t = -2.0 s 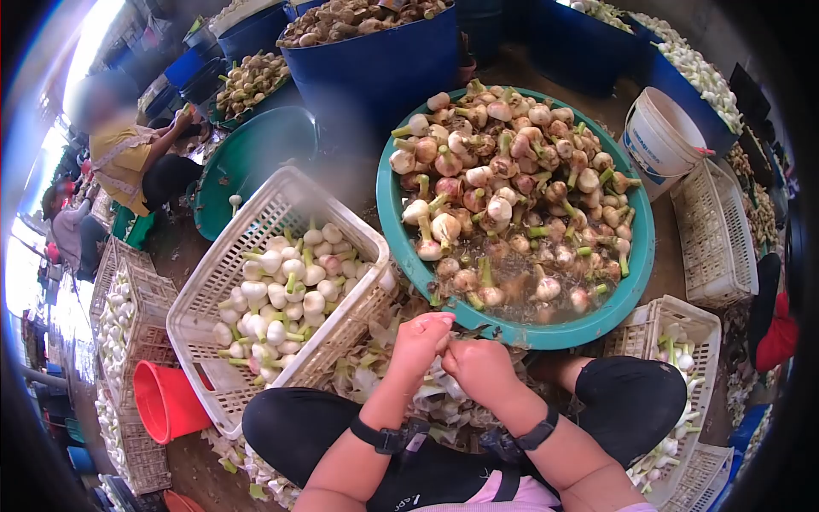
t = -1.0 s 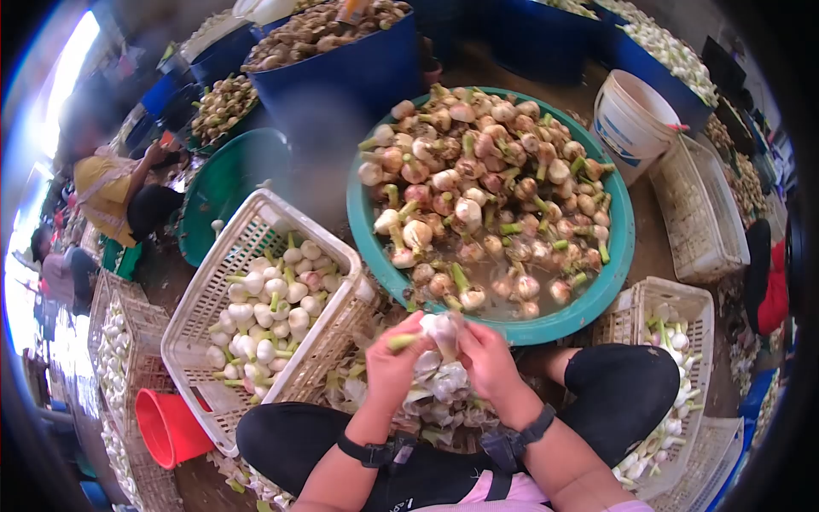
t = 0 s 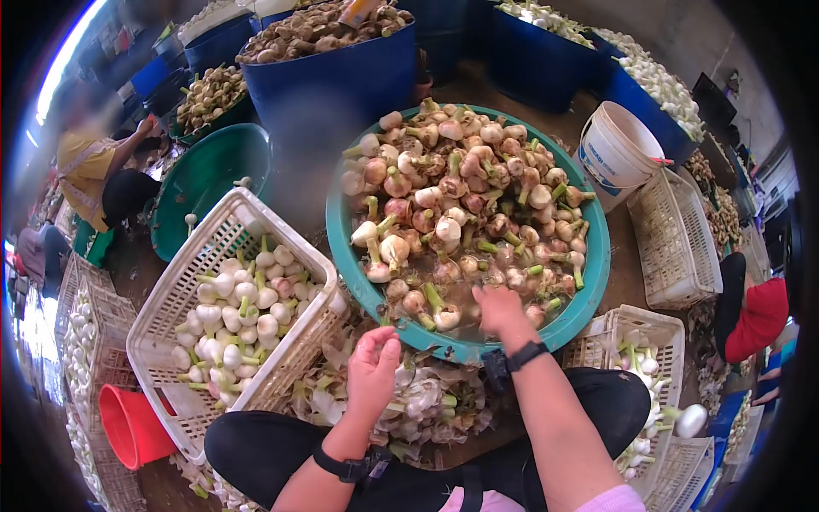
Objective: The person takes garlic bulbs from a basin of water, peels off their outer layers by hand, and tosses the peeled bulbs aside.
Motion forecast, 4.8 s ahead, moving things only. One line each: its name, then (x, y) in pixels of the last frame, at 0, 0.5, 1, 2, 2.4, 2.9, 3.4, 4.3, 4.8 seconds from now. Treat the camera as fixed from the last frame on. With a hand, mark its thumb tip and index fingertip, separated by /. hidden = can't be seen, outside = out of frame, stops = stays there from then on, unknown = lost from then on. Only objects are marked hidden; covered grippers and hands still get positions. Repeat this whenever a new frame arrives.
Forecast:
garlic bulb with green stem: hidden (407, 358) (399, 358) (360, 342) (394, 358) (366, 362) (697, 403) hidden hidden
garlic bulb with green stem: hidden hidden hidden hidden hidden hidden hidden (398, 369) (421, 374)
left hand: (389, 337)/(390, 327) (403, 333)/(408, 348) (391, 343)/(401, 346) (340, 335)/(354, 335) (382, 350)/(382, 334) (341, 335)/(354, 344) (339, 326)/(358, 318) (388, 352)/(400, 354) (407, 378)/(423, 362)
right hand: (485, 303)/(482, 291) (411, 370)/(417, 373) (407, 371)/(413, 377) (479, 372)/(463, 373) (420, 359)/(419, 344) (434, 398)/(438, 388) (563, 278)/(517, 273) (404, 366)/(403, 378) (424, 353)/(416, 364)

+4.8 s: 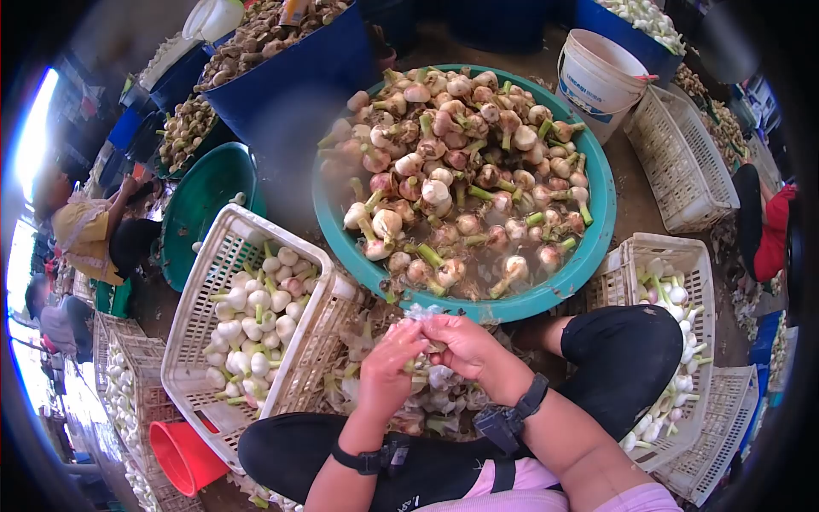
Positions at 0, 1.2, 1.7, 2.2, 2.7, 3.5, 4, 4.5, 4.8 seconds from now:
garlic bulb with green stem: (425, 343) (346, 375) (398, 372) (325, 327) (582, 369) hidden hidden hidden hidden
garlic bulb with green stem: hidden hidden hidden hidden hidden (388, 330) (367, 350) (390, 346) (333, 343)
left hand: (412, 350)/(423, 330) (319, 338)/(358, 348) (394, 395)/(387, 366) (294, 321)/(313, 317) (290, 337)/(319, 316) (361, 309)/(386, 308) (341, 333)/(372, 324) (384, 376)/(378, 355) (312, 322)/(331, 316)
right hand: (425, 321)/(419, 333) (369, 390)/(379, 387) (407, 336)/(403, 334) (522, 315)/(485, 329) (630, 279)/(556, 280) (397, 353)/(409, 353) (392, 348)/(386, 361) (403, 326)/(385, 329) (424, 342)/(396, 336)

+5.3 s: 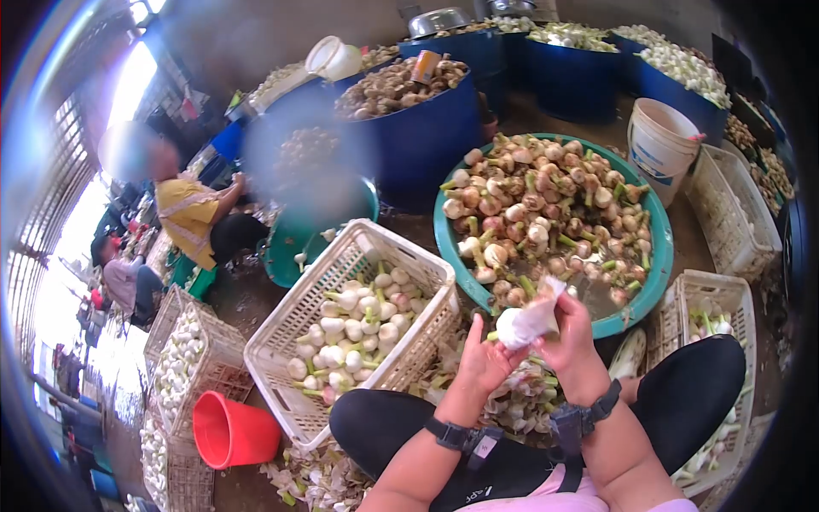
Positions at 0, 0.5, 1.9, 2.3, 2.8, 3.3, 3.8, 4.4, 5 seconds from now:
garlic bulb with green stem: (514, 328) (449, 331) hidden hidden hidden hidden hidden hidden hidden
garlic bulb with green stem: hidden hidden (484, 329) (501, 335) (519, 340) (484, 324) (487, 328) (483, 334) hidden
left hand: (476, 312)/(519, 318) (441, 323)/(452, 320) (493, 312)/(486, 325) (504, 321)/(500, 337) (523, 345)/(522, 324) (466, 315)/(479, 319) (468, 313)/(476, 320) (465, 314)/(475, 326) (508, 310)/(513, 315)
right hand: (557, 283)/(538, 281) (603, 253)/(596, 274) (527, 351)/(538, 353) (507, 352)/(515, 355) (526, 324)/(522, 331) (576, 312)/(562, 311) (523, 329)/(524, 344) (526, 347)/(535, 352) (570, 281)/(564, 291)

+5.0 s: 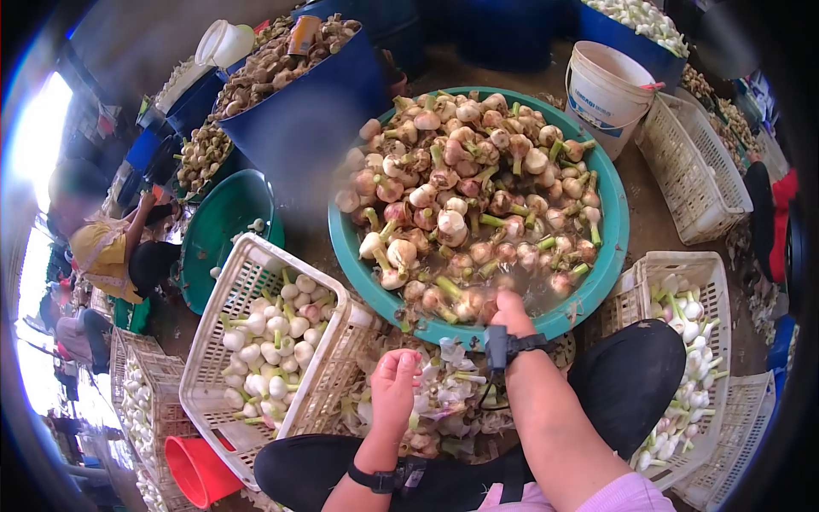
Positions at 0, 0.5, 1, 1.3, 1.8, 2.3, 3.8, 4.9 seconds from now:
garlic bulb with green stem: hidden (413, 371) (418, 377) (438, 372) (399, 361) (392, 365) hidden hidden
garlic bulb with green stem: hidden hidden hidden hidden hidden hidden (409, 374) (391, 359)
left hand: (405, 351)/(416, 352) (401, 348)/(418, 361) (411, 360)/(420, 341) (437, 389)/(436, 358) (386, 360)/(382, 351) (375, 358)/(370, 361) (395, 357)/(421, 356) (378, 359)/(381, 350)
right hand: (498, 274)/(492, 283) (420, 385)/(433, 389) (429, 368)/(429, 381) (443, 353)/(438, 358) (432, 409)/(431, 402) (419, 395)/(420, 390) (425, 387)/(430, 378) (475, 384)/(463, 372)

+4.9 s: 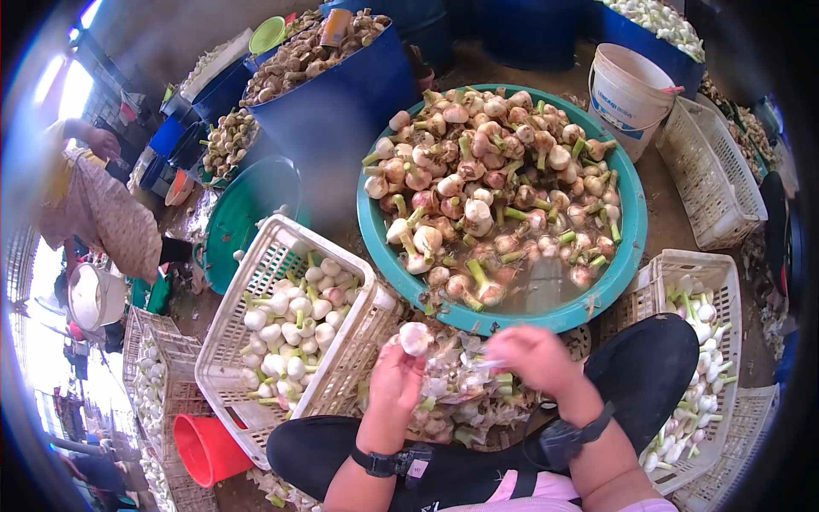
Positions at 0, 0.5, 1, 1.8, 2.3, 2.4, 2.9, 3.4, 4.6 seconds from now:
garlic bulb with green stem: (415, 338) (420, 344) (726, 384) hidden hidden hidden hidden hidden hidden
large garlic bulb with thick green stem: (491, 293) (491, 293) (486, 287) (425, 352) (446, 356) (455, 344) (438, 360) (389, 344) (406, 357)
left hand: (402, 337)/(406, 329) (390, 335)/(391, 334) (445, 356)/(448, 340) (427, 342)/(431, 340) (442, 373)/(452, 340) (445, 371)/(454, 346) (412, 348)/(425, 343) (370, 337)/(382, 331) (384, 335)/(402, 331)
right hand: (498, 359)/(487, 348) (465, 352)/(471, 334) (475, 285)/(490, 279) (447, 352)/(458, 354) (465, 332)/(458, 342) (464, 332)/(455, 340) (466, 402)/(460, 396) (583, 311)/(560, 310) (481, 321)/(466, 356)

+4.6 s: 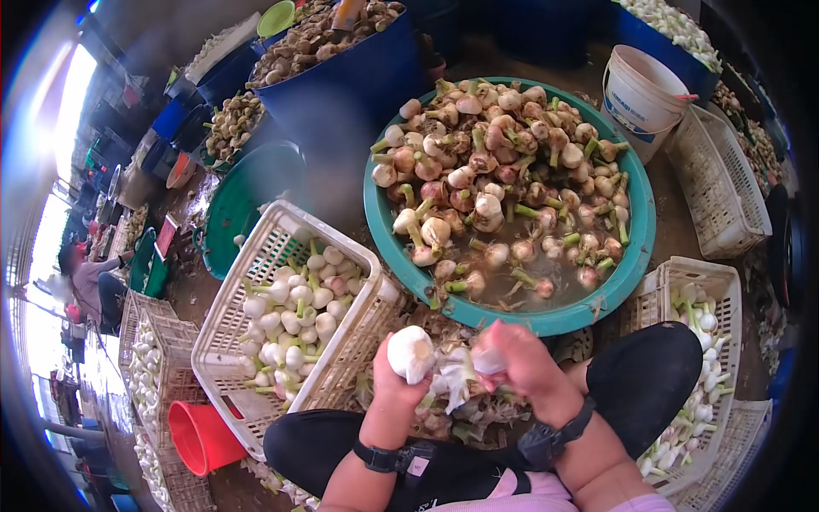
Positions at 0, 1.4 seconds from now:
large garlic bulb with thick green stem: (411, 353) (272, 337)
garlic bulb with green stem: (543, 288) (432, 346)
left hand: (389, 329)/(408, 326) (444, 338)/(442, 339)
right hand: (495, 321)/(477, 357) (460, 365)/(463, 365)

